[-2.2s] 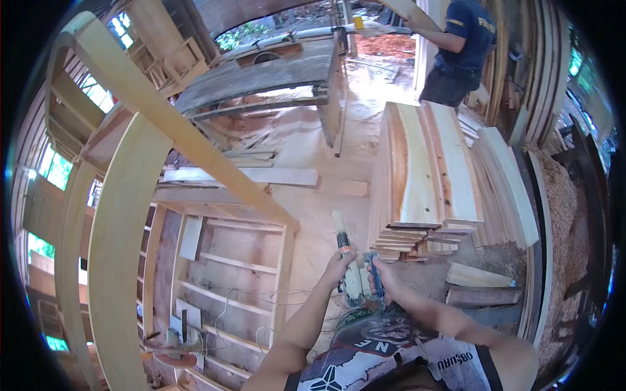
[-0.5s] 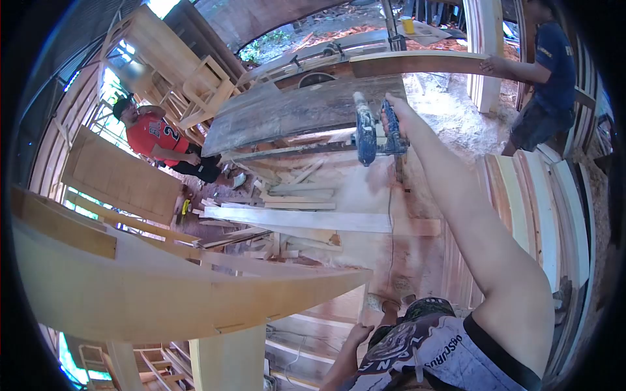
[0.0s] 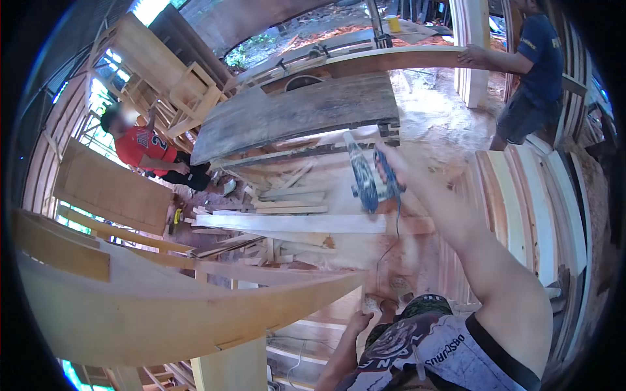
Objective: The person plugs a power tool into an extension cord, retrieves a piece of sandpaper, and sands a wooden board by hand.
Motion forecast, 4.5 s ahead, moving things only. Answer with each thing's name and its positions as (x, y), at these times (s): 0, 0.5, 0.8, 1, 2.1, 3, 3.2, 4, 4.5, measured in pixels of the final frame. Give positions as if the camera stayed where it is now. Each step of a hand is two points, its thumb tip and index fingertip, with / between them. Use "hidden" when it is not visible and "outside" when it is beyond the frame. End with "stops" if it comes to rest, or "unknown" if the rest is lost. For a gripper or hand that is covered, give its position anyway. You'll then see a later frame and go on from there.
blue electric blower with taped nozzle: (370, 178) (405, 284) (436, 284) (507, 287) (538, 321) (559, 314) (585, 250) (599, 151) (598, 136)
black power cord with plug: (389, 249) hidden hidden hidden (482, 356) (487, 360) (487, 328) (491, 274) (491, 281)
left hand: (373, 311)/(362, 313) (370, 239)/(377, 245) (385, 231)/(398, 231) (445, 292)/(451, 291) (463, 358)/(459, 362) (463, 389)/(455, 390) (449, 373)/(439, 377) (445, 348)/(434, 354) (442, 350)/(432, 358)
right hand: (377, 138)/(379, 156) (412, 280)/(411, 273) (445, 304)/(448, 295) (512, 308)/(509, 307) (547, 327)/(546, 319) (562, 319)/(565, 313) (595, 243)/(593, 248) (600, 151)/(601, 155) unknown

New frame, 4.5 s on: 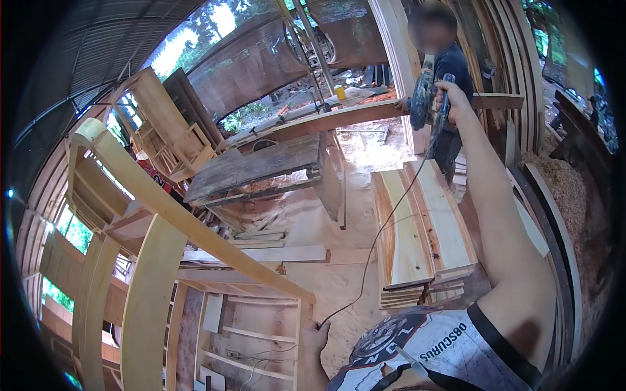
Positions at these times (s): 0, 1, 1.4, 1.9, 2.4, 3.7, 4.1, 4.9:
blue electric blower with taped nozzle: (424, 101) (341, 334) (349, 350) (383, 339) (435, 314) (433, 357) (454, 349) (466, 353)
black power cord with plug: (370, 259) (317, 363) (322, 349) (344, 367) (313, 356) outside outside hidden
small socket box with thin wires: hidden hidden hidden hidden (228, 361) (258, 378) (336, 370) hidden
left hand: (328, 319)/(322, 329) (349, 346)/(349, 345) (369, 375)/(368, 368) (318, 373)/(314, 375) (278, 362)/(279, 361) (197, 363)/(201, 360) (272, 380)/(278, 379) (333, 347)/(328, 353)
right hand: (436, 79)/(441, 85) (345, 319)/(351, 325) (365, 352)/(363, 338) (404, 345)/(406, 332) (469, 310)/(463, 319) (451, 353)/(452, 351) (466, 347)/(470, 344) (478, 353)/(479, 354)

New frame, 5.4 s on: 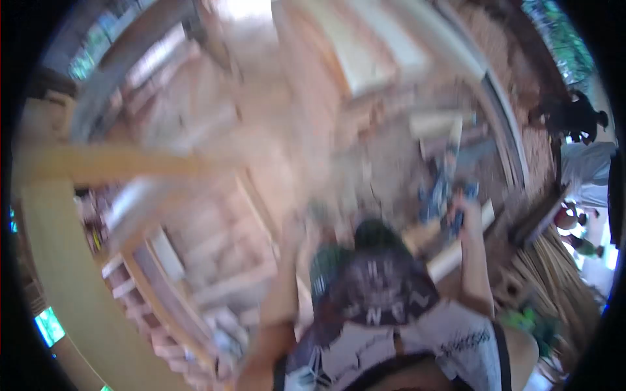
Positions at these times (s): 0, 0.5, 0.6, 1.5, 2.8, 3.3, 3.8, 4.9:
blue electric blower with taped nozzle: (440, 195) (424, 212) (439, 215) (537, 228) (553, 215) (564, 227) (565, 239) (561, 263)
black power cord with plug: hidden (303, 237) (308, 250) (525, 167) (565, 196) (564, 223) (564, 231) hidden
left hand: (302, 209)/(301, 210) (284, 241)/(286, 246) (299, 220)/(292, 232) (526, 156)/(523, 160) (570, 192)/(568, 191) (565, 218)/(563, 218) (565, 231)/(564, 232) (564, 192)/(562, 188)
right hand: (456, 199)/(458, 192) (438, 209)/(439, 206) (452, 219)/(453, 216) (537, 238)/(537, 234) (555, 223)/(555, 222) (565, 236)/(564, 236) (565, 242)/(563, 244) (562, 272)/(562, 269)

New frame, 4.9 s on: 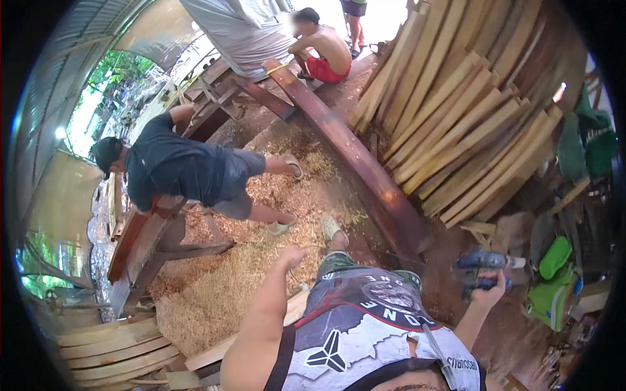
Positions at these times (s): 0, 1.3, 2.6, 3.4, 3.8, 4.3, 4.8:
blue electric blower with taped nozzle: (481, 264) (245, 49) (191, 133) (178, 148) (155, 171) (136, 198) (129, 209)
black power cord with plug: hidden (228, 120) (177, 153) (194, 169) (165, 175) (133, 207) (128, 225)
left hand: (306, 250)/(299, 253) (229, 128)/(232, 138) (178, 152)/(178, 153) (187, 172)/(190, 172) (160, 176)/(159, 178) (132, 207)/(132, 208) (127, 226)/(127, 225)
right hand: (503, 267)/(498, 272) (253, 37)/(253, 39) (191, 129)/(191, 130) (176, 146)/(177, 147) (155, 170)/(156, 172) (136, 196)/(136, 198) (129, 208)/(131, 208)

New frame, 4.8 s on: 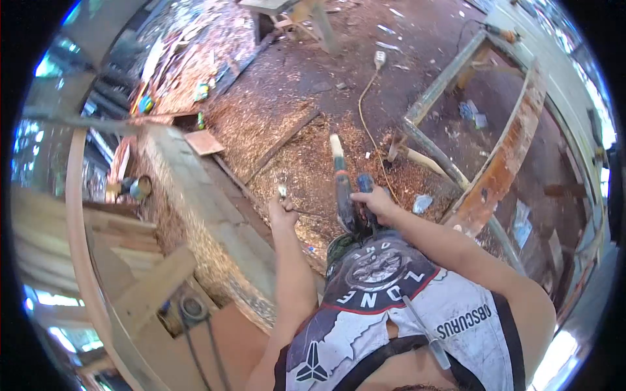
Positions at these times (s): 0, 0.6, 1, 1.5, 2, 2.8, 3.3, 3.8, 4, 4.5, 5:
blue electric blower with taped nozzle: (348, 203) (377, 83) (414, 65) (427, 41) (443, 44) (400, 47) (409, 55) (413, 45) (411, 47) (409, 18) outside
black power cord with plug: (287, 200) (283, 75) (331, 32) (340, 44) (425, 21) (374, 71) (376, 68) (373, 72) (371, 73) hidden hidden
left hand: (277, 191)/(282, 191) (287, 75)/(286, 82) (330, 27)/(327, 29) (342, 40)/(340, 45) (419, 18)/(418, 21) (375, 68)/(372, 71) (379, 67)/(376, 70) (376, 72)/(375, 74) (375, 71)/(376, 71) (361, 47)/(356, 49) (344, 1)/(337, 8)
right hand: (353, 201)/(358, 199) (386, 77)/(389, 81) (411, 66)/(424, 76) (429, 41)/(434, 45) (448, 41)/(454, 46) (401, 46)/(406, 49) (408, 53)/(414, 57) (426, 41)/(419, 48) (417, 38)/(415, 52) (421, 14)/(417, 26) outside/(429, 4)

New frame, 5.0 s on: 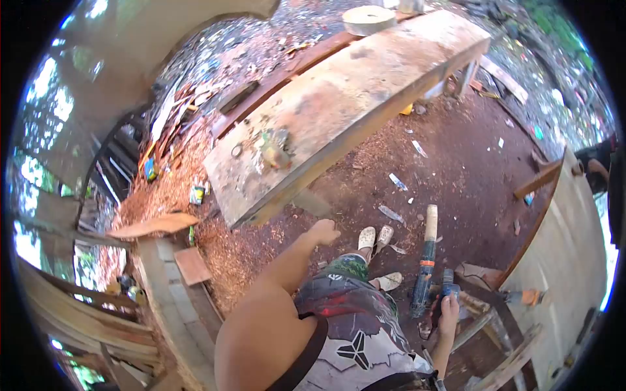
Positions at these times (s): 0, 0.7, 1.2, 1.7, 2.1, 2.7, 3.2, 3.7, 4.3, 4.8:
blue electric blower with taped nozzle: (427, 288) (405, 290) (366, 299) (345, 308) (360, 294) (360, 293) (360, 302) (351, 301) (344, 277) (349, 283)
crumpled green and clear plastic bag: (271, 149) (271, 149) (271, 149) (271, 149) (263, 139) (271, 129) (287, 104) (327, 89) stops
dark grey sandpaper piece: hidden hidden (283, 140) (283, 140) (283, 140) (289, 135) (308, 106) (355, 67) stops
pale square sandpaper piece: hidden hidden hidden hidden hidden hidden (274, 137) (283, 133) (312, 91) (316, 89)
pale torn sandpaper piece: hidden hidden hidden hidden hidden hidden hidden (276, 127) (285, 117) (285, 117)
left hand: (339, 228)/(330, 229) (284, 157)/(277, 153) (337, 113)/(331, 100) (332, 116)/(325, 107) (267, 147)/(258, 148) (277, 133)/(268, 135) (295, 107)/(292, 106) (278, 128)/(275, 122) (297, 94)/(298, 97) (240, 142)/(241, 142)
right hand: (447, 293)/(439, 294) (432, 297)/(422, 299) (372, 314)/(371, 318) (345, 329)/(354, 338) (370, 310)/(375, 316) (367, 307)/(371, 313) (369, 318)/(369, 323) (360, 317)/(361, 320) (349, 287)/(358, 297) (356, 290)/(363, 302)

